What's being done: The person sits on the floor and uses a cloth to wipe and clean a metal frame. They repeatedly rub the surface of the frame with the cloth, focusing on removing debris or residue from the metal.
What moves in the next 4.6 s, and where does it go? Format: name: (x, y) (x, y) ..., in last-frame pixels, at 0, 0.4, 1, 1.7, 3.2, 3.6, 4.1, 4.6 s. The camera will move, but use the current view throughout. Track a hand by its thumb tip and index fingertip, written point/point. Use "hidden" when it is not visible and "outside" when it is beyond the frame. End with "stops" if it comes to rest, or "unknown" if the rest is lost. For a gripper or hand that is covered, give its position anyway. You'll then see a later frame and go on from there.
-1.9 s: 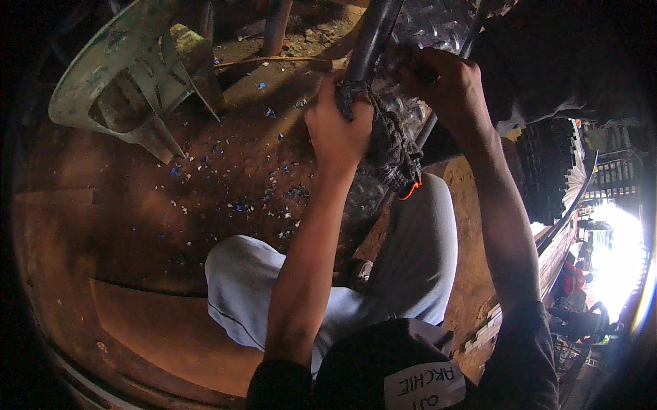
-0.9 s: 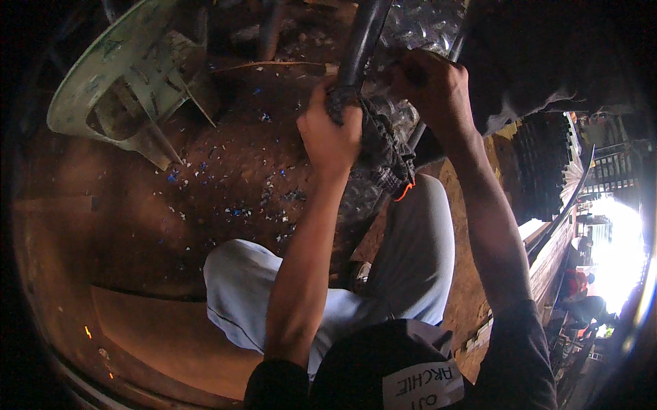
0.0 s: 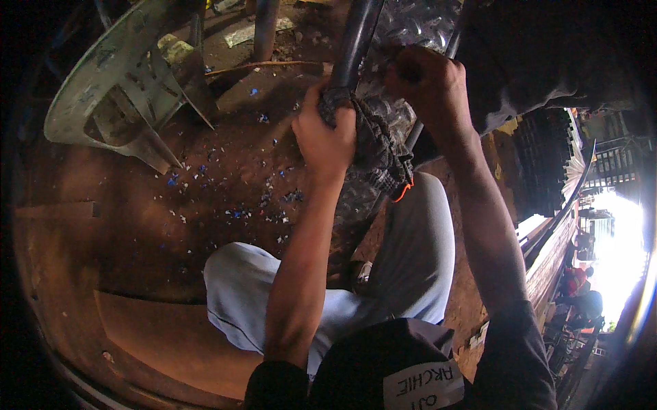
right hand: (391, 72)/(397, 64) (392, 72)/(399, 67) (393, 70)/(399, 61) (393, 73)/(400, 65) (393, 74)/(401, 65) (389, 71)/(398, 64) (408, 70)/(402, 54) (414, 75)/(394, 65)

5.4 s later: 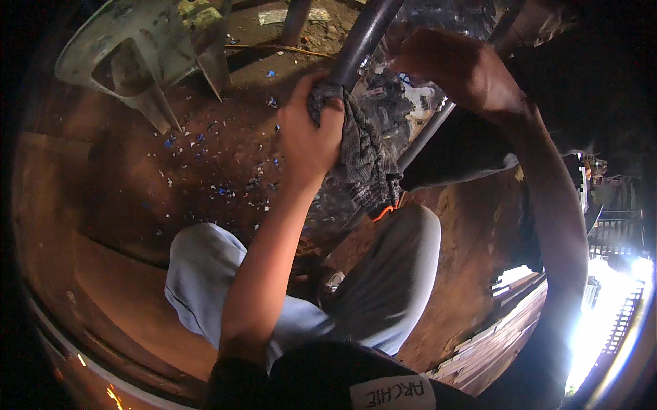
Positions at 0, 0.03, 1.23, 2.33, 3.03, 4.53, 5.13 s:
right hand: (422, 74)/(405, 61) (421, 74)/(403, 61) (424, 87)/(407, 65) (416, 86)/(402, 67) (419, 81)/(403, 66) (415, 83)/(406, 70) (418, 89)/(407, 73)

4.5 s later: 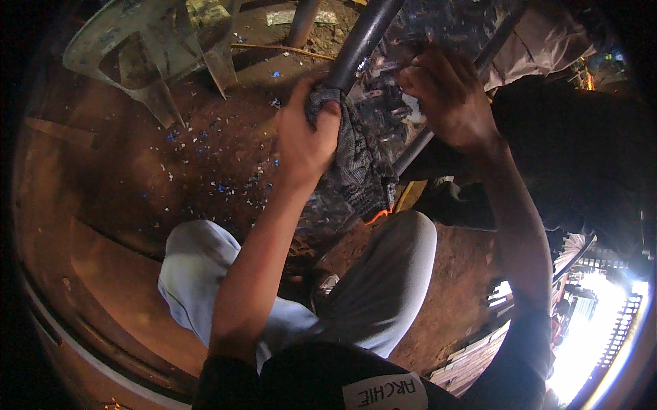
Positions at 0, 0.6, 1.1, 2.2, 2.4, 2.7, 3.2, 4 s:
right hand: (414, 92)/(405, 78) (418, 98)/(406, 81) (417, 102)/(410, 84) (414, 107)/(410, 88) (408, 104)/(408, 88) (408, 102)/(409, 85) (424, 113)/(416, 87) (421, 108)/(409, 86)

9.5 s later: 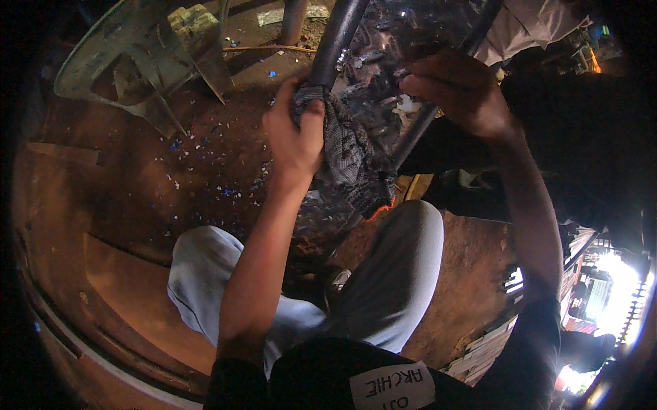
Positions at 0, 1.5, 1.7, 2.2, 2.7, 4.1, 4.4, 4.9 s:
grey knit work glove with orange cuff: (346, 152) (348, 152) (349, 151) (350, 152) (302, 142) (346, 150) (348, 151) (351, 153)
left hand: (314, 103)/(310, 78) (316, 104)/(312, 78) (315, 104)/(312, 78) (318, 104)/(310, 78) (265, 89)/(262, 80) (311, 103)/(311, 78) (317, 101)/(311, 77) (318, 102)/(313, 74)
right hand: (427, 95)/(410, 84) (398, 95)/(400, 78) (400, 94)/(397, 80) (403, 89)/(397, 69) (344, 89)/(351, 81) (393, 99)/(394, 81) (391, 94)/(395, 80) (398, 80)/(399, 64)

